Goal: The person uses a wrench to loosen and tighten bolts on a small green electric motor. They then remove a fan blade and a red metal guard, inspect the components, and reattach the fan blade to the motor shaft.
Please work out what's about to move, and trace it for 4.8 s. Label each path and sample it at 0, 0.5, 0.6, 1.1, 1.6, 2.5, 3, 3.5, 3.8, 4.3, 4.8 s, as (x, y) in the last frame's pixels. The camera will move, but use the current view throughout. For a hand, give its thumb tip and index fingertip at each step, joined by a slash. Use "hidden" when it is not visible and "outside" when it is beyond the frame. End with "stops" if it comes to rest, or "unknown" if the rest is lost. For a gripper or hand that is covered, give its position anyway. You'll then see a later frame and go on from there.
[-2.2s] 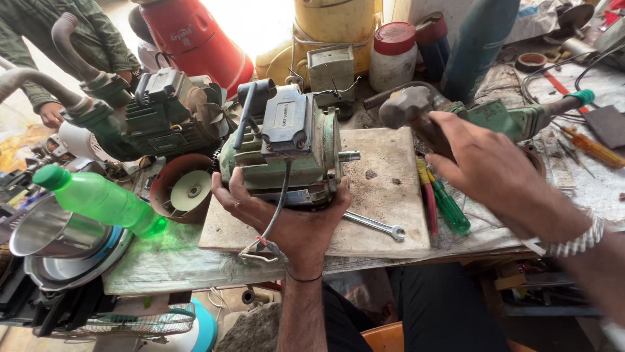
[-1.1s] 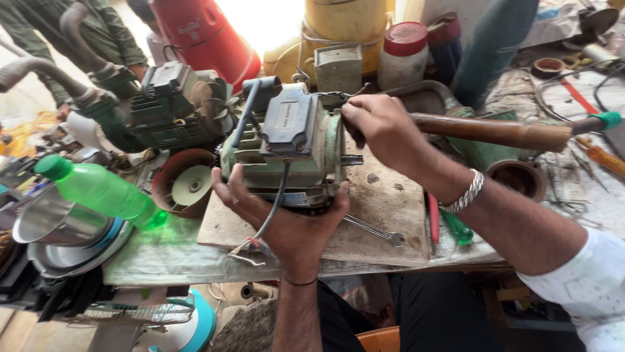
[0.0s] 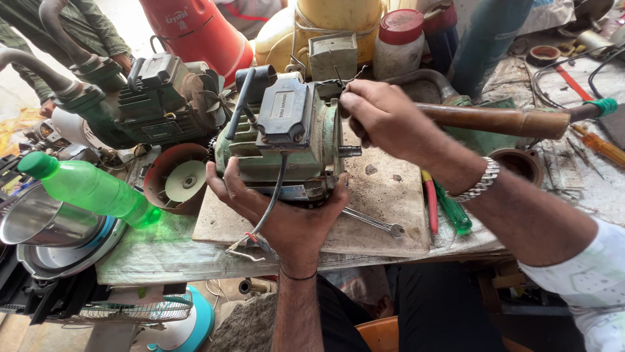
silver wrench: (373, 221) (373, 221) (373, 221) (373, 221) (373, 221) (373, 221) (363, 222) (394, 180) (401, 114) (350, 102) (353, 82)
right hand: (345, 95)/(346, 117) (355, 180)/(351, 169) (354, 181)/(348, 170) (355, 182)/(351, 163) (352, 174)/(351, 165) (433, 154)/(432, 151) (378, 232)/(390, 216) (408, 189)/(407, 183) (404, 125)/(403, 117) (341, 112)/(342, 97) (356, 80)/(360, 73)

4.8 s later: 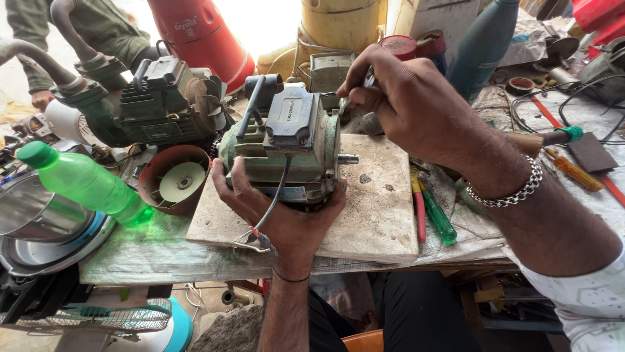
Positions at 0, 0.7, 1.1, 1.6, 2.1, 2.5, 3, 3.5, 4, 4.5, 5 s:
silver wrench: (353, 95) (337, 131) (345, 81) (340, 93) (369, 83) (347, 120) (341, 117) (341, 121) (347, 83) (360, 79) (367, 139)
right hand: (354, 94)/(358, 88) (341, 127)/(337, 120) (345, 73)/(339, 46) (333, 76)/(329, 77) (377, 53)/(380, 43) (350, 123)/(360, 119) (338, 140)/(336, 132) (337, 168)/(327, 153) (349, 51)/(342, 48) (375, 49)/(365, 46) (375, 116)/(374, 105)

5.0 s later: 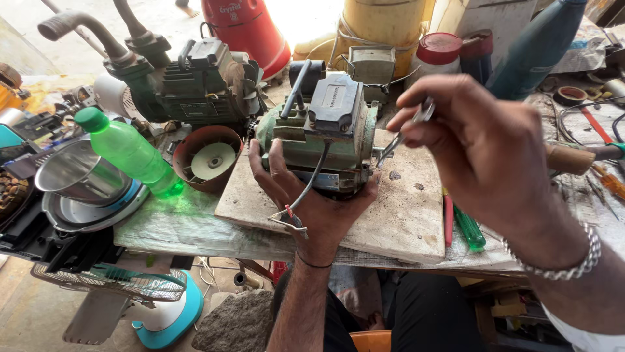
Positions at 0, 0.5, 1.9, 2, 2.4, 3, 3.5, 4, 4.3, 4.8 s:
silver wrench: (402, 134) (383, 136) hidden hidden hidden (331, 104) (315, 106) (322, 102) (389, 86) (408, 164)
small green electric motor: (318, 137) (317, 136) (310, 140) (309, 139) (303, 139) (297, 146) (281, 153) (293, 147) (304, 143) (316, 138)
left hand: (376, 177)/(277, 140) (376, 177)/(276, 140) (362, 178)/(269, 142) (362, 179)/(269, 142) (353, 180)/(261, 143) (345, 188)/(254, 147) (325, 197)/(233, 163) (342, 188)/(252, 148) (352, 185)/(260, 146) (369, 179)/(272, 141)
right hand: (414, 111)/(414, 100) (384, 117)/(378, 92) (356, 131)/(353, 126) (349, 142)/(346, 138) (339, 139)/(333, 131) (358, 130)/(346, 126) (318, 120)/(314, 121) (335, 104)/(335, 104) (411, 91)/(402, 83) (409, 178)/(410, 157)

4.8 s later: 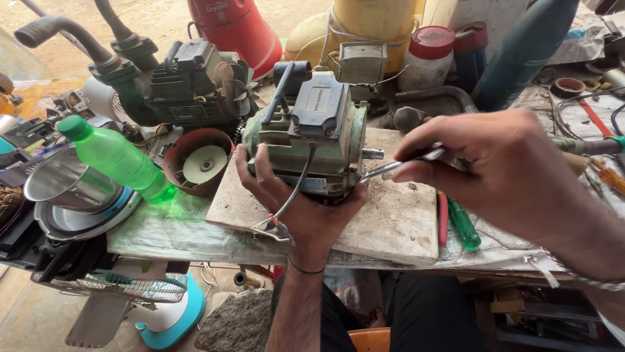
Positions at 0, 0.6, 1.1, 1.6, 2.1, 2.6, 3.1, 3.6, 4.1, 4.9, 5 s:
silver wrench: (400, 164) (374, 162) (368, 139) (376, 141) (371, 163) (367, 169) (360, 155) (413, 95) (382, 155) (385, 151) (386, 143)
left hand: (363, 179)/(262, 144) (369, 179)/(266, 144) (370, 177)/(267, 149) (382, 178)/(271, 142) (377, 161)/(293, 133) (386, 175)/(301, 138) (362, 154)/(290, 136) (363, 185)/(286, 135) (323, 162)/(284, 134) (321, 157)/(284, 134) (319, 156)/(284, 135)
right hand: (401, 178)/(402, 157) (391, 169)/(381, 154) (367, 126)/(356, 110) (373, 116)/(367, 104) (372, 124)/(375, 119) (349, 102)/(374, 106) (339, 97)/(357, 99) (438, 62)/(433, 59) (393, 148)/(391, 138) (394, 135)/(391, 127) (393, 126)/(389, 123)

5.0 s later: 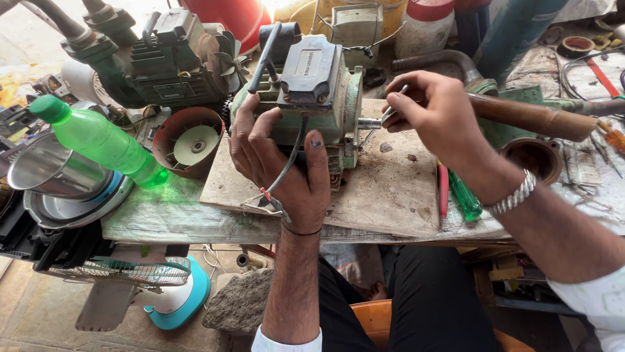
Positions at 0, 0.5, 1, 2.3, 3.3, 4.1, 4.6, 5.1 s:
silver wrench: (384, 116) (383, 126) (401, 141) (362, 172) (392, 159) (394, 157) (383, 164) (376, 173)
right hand: (390, 98)/(387, 95) (393, 104)/(394, 105) (421, 133)/(422, 127) (360, 220)/(354, 208) (397, 171)/(401, 154) (414, 164)/(413, 158) (394, 197)/(386, 188) (385, 211)/(372, 202)

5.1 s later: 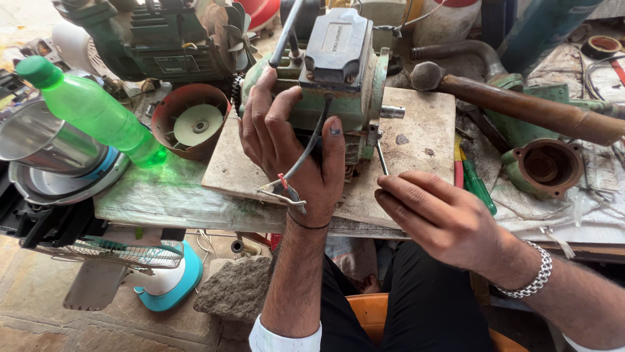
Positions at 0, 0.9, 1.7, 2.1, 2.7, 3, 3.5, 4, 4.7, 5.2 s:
silver wrench: (384, 166) (400, 134) (416, 123) (410, 154) (380, 163) (376, 167) (377, 166) (372, 164) (383, 140) (398, 123)
right hand: (391, 205)/(379, 196) (410, 140)/(411, 134) (437, 124)/(437, 113) (417, 175)/(416, 168) (375, 201)/(368, 192) (379, 215)/(370, 203) (380, 214)/(370, 203) (383, 218)/(355, 201) (386, 154)/(390, 138) (410, 111)/(415, 103)

